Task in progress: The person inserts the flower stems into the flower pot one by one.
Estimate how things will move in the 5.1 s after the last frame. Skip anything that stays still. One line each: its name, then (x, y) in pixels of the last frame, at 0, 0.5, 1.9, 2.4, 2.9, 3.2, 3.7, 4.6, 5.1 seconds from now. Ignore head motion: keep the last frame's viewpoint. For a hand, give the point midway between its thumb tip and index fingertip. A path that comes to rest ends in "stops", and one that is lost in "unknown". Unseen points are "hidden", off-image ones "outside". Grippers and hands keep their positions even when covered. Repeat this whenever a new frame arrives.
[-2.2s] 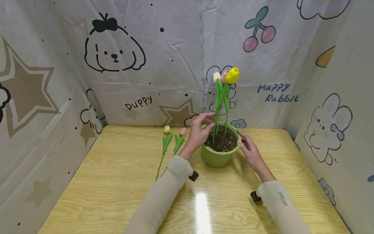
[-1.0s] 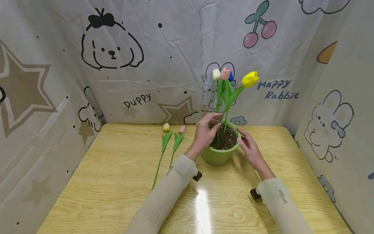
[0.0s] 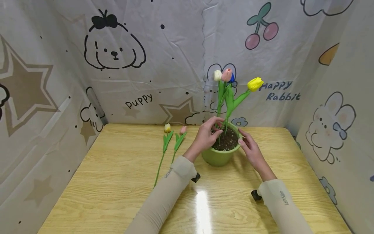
yellow tulip: (231, 111) (229, 111) (228, 111) (227, 110) stops

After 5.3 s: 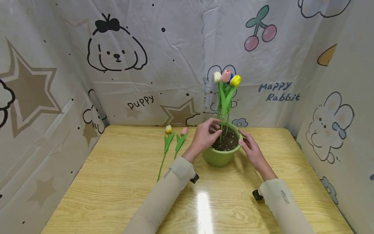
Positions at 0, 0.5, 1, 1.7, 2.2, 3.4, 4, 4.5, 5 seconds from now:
left hand: (220, 126) (206, 121) (176, 129) (159, 150) (162, 154) (162, 158) (161, 157) (161, 156) (164, 153)

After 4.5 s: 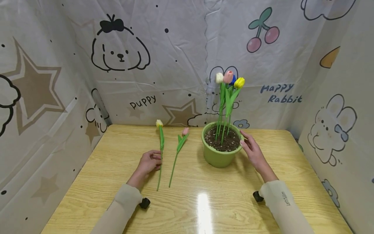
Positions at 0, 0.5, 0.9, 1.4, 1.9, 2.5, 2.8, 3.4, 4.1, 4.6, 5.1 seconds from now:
cream-white tulip: (162, 150) (164, 147) (166, 144) (166, 142) (172, 133) (190, 121) (201, 114) (225, 102) (237, 100) (240, 102) (239, 104)
left hand: (163, 156) (165, 153) (166, 151) (167, 149) (173, 141) (191, 131) (201, 124) (224, 115) (235, 112) stops

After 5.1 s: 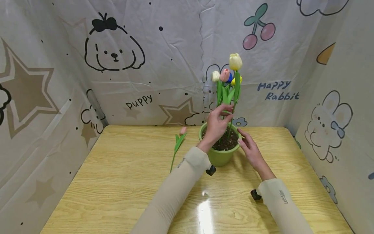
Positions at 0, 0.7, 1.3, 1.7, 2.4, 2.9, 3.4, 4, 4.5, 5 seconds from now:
cream-white tulip: (236, 103) (238, 106) (238, 107) (238, 109) stops
left hand: (233, 111) (235, 114) (233, 116) (232, 118) (231, 121) stops

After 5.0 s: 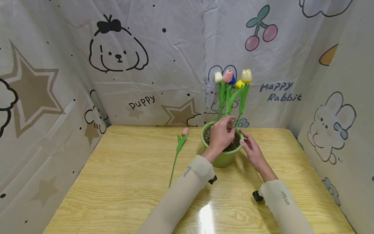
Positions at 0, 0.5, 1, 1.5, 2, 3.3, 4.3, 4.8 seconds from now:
cream-white tulip: (241, 112) (235, 107) stops
pink tulip: (176, 153) (176, 153) (176, 153) (176, 153) (176, 153) (179, 155) (179, 140) (181, 136)
left hand: (233, 122) (214, 121) (186, 133) (172, 151) (173, 156) (179, 159) (179, 151) (183, 147)

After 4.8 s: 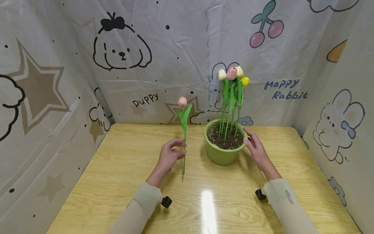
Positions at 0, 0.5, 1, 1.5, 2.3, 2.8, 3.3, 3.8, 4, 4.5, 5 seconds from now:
pink tulip: (185, 134) (194, 121) (211, 108) (224, 102) (240, 105) (241, 108) (241, 112) (241, 114) stops
left hand: (186, 145) (194, 133) (210, 123) (222, 115) (237, 115) (237, 119) (237, 122) (236, 125) (235, 126) (234, 127) (233, 128)

